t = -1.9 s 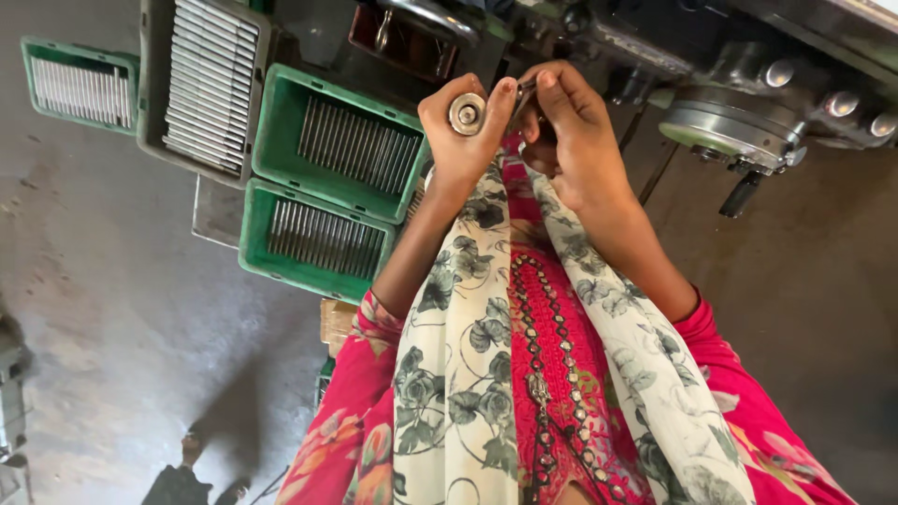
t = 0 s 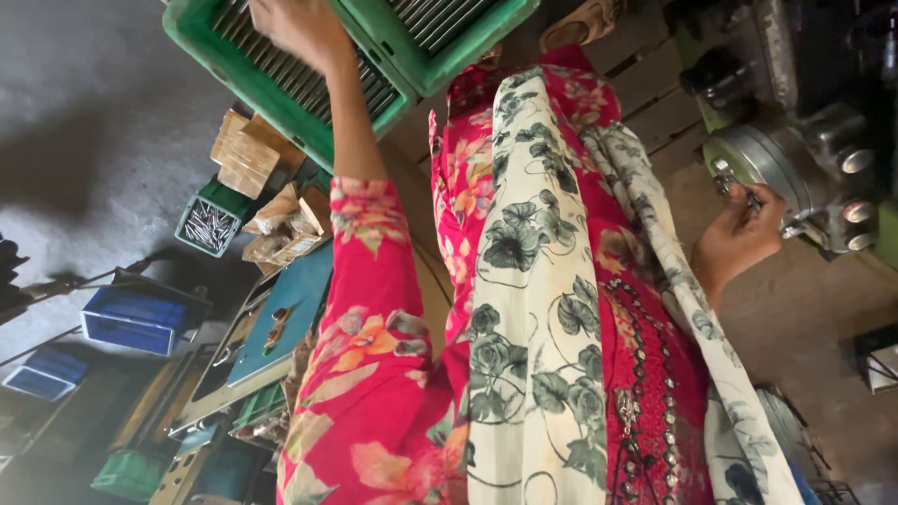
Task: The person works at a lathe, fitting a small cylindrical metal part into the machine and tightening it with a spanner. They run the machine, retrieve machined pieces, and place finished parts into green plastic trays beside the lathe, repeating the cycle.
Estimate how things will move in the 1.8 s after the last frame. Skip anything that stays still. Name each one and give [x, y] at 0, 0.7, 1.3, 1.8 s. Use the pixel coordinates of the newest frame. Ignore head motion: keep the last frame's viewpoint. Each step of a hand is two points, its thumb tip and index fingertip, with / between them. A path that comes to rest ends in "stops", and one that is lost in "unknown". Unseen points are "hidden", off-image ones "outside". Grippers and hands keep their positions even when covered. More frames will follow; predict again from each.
steel shaft: hidden hidden [718, 51] [766, 57]
metal clamp ring with screw: [723, 171] [659, 144] [742, 42] [778, 54]
small dark hex key: hidden hidden [772, 115] [758, 103]
right hand: [738, 188]/[746, 188] [675, 154]/[683, 156] [771, 88]/[767, 87] [738, 97]/[772, 106]

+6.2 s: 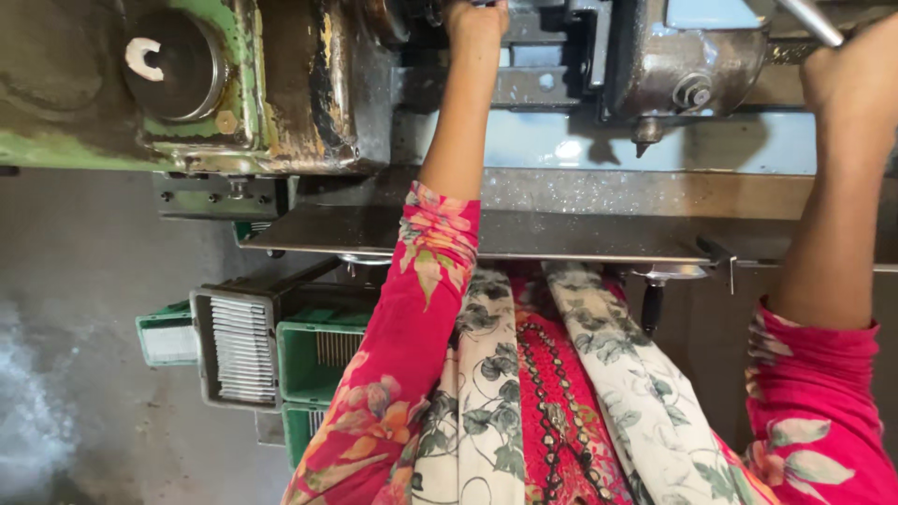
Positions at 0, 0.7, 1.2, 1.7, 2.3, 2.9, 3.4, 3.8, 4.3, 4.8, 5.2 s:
steel shaft: hidden hidden hidden hidden [344, 286] [410, 274] [423, 316] [446, 333] hidden hidden hidden
metal clamp ring with screw: hidden hidden hidden hidden [344, 283] [410, 274] [423, 315] [428, 300] [589, 275] [621, 280] [611, 263]
small dark hex key: hidden hidden hidden hidden hidden [464, 263] [458, 281] [453, 296] hidden hidden hidden

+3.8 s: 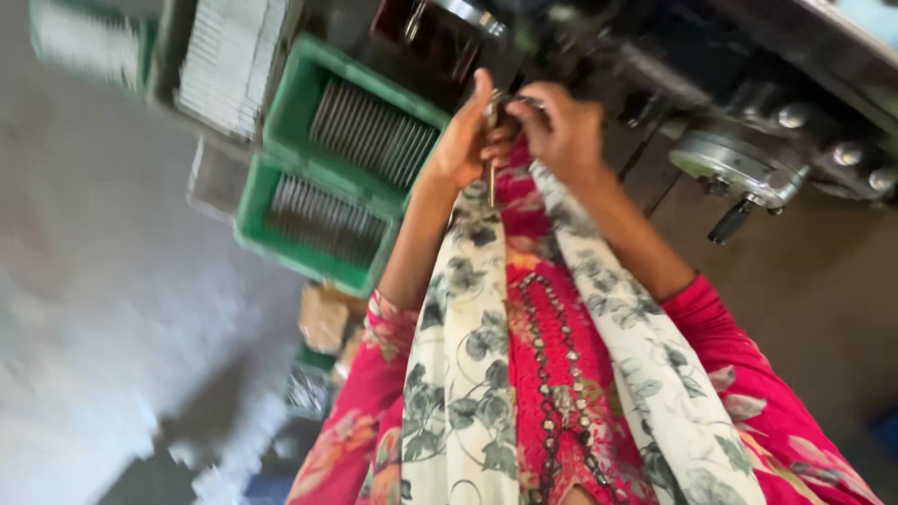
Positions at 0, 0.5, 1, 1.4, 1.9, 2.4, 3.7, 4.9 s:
metal clamp ring with screw: [497, 105] [653, 172] [669, 196] [663, 178] [626, 179] [533, 111] [548, 175] [549, 59]
small dark hex key: [533, 109] hidden hidden hidden hidden [570, 128] hidden [588, 79]
right hand: [521, 99]/[532, 93] [675, 180]/[683, 179] [685, 199]/[704, 195] [677, 182]/[694, 177] [642, 181]/[654, 176] [559, 121]/[567, 116] [527, 175]/[529, 184] [582, 90]/[588, 67]

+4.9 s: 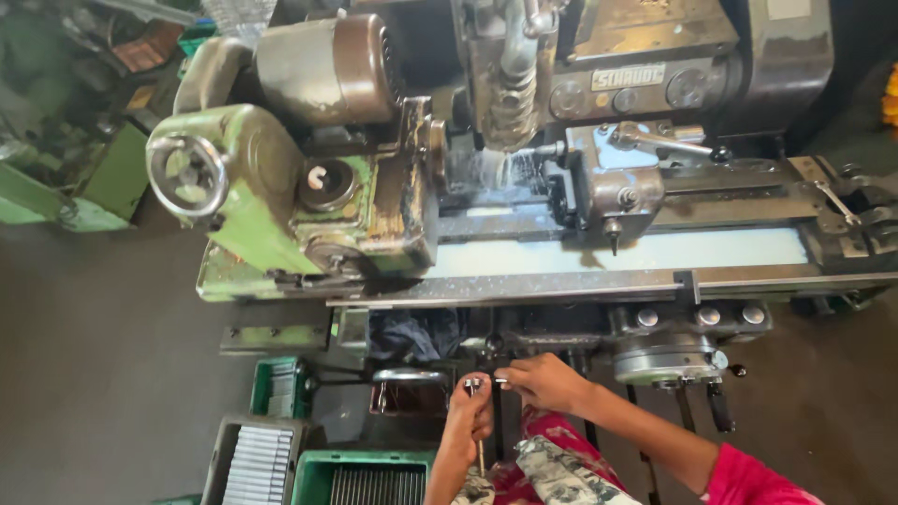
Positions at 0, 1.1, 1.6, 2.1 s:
steel shaft: [477, 428] [517, 277] [539, 237] [511, 228]
metal clamp ring with screw: [473, 384] [512, 236] [542, 224] [496, 196]
small dark hex key: [504, 382] [549, 238] [592, 245] hidden
steel lever with black knob: [671, 143] [671, 143] [671, 143] [696, 173]
left hand: [485, 380]/[484, 380] [536, 247]/[530, 258] [550, 224]/[540, 254] [508, 194]/[512, 196]
right hand: [506, 390]/[498, 376] [545, 238]/[556, 234] [578, 235]/[591, 242] [702, 178]/[718, 181]

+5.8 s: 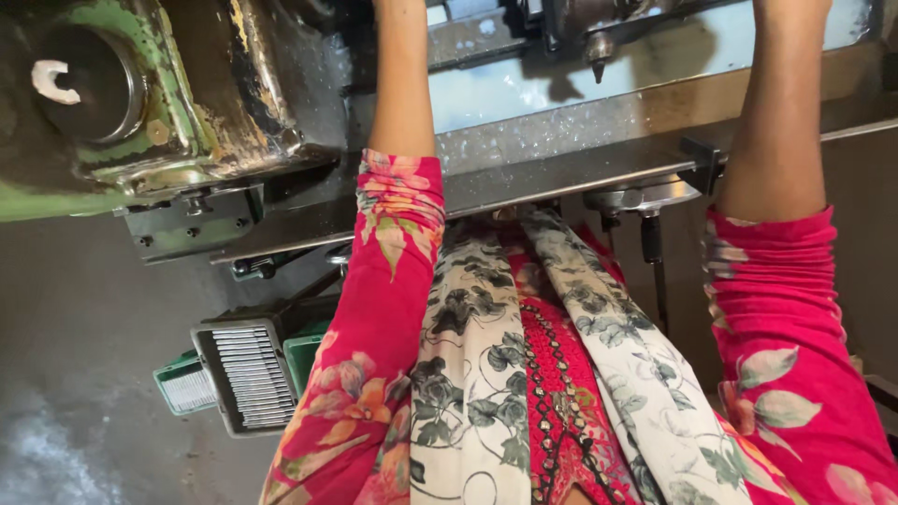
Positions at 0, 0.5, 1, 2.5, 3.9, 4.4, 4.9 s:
steel shaft: hidden hidden outside [386, 150] [464, 282] [444, 316] [383, 306]
metal clamp ring with screw: hidden hidden hidden [336, 89] [415, 211] [389, 252] [360, 260]
small dark hex key: hidden hidden hidden [703, 147] [539, 299] [539, 306] [532, 300]
flat steel snap gauge: [704, 164] [704, 164] [704, 164] [651, 141] [516, 284] [514, 293] [495, 278]

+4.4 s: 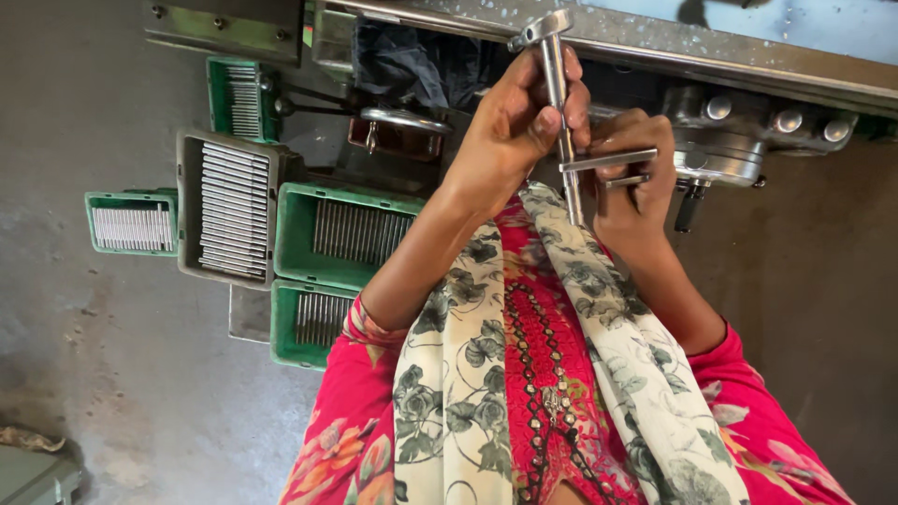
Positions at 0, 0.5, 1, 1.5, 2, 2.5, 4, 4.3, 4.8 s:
steel shaft: [563, 129] [483, 115] [527, 146] [577, 149] [551, 146] [230, 163] [382, 140] [455, 145] [450, 183]
metal clamp ring with screw: [547, 27] [488, 47] [539, 83] [599, 120] [573, 91] [172, 135] [383, 137] [456, 143] [450, 183]
small dark hex key: [626, 181] [610, 184] [587, 227] [576, 246] [582, 221] hidden hidden [504, 141] [502, 187]
flat steel snap gauge: [608, 160] [584, 148] [570, 171] [592, 199] [576, 188] hidden outside outside hidden
left hand: [568, 122]/[577, 82] [450, 60]/[485, 55] [510, 113]/[563, 110] [542, 159]/[611, 142] [566, 146]/[567, 151] [204, 134]/[204, 133] [414, 130]/[405, 137] [486, 125]/[468, 147] [479, 157]/[456, 182]
right hand: [599, 156]/[611, 153] [613, 155]/[612, 134] [555, 196]/[583, 168] [568, 213]/[586, 187] [544, 183]/[584, 164] outside [598, 152]/[598, 150] [506, 118]/[487, 124] [498, 160]/[487, 177]

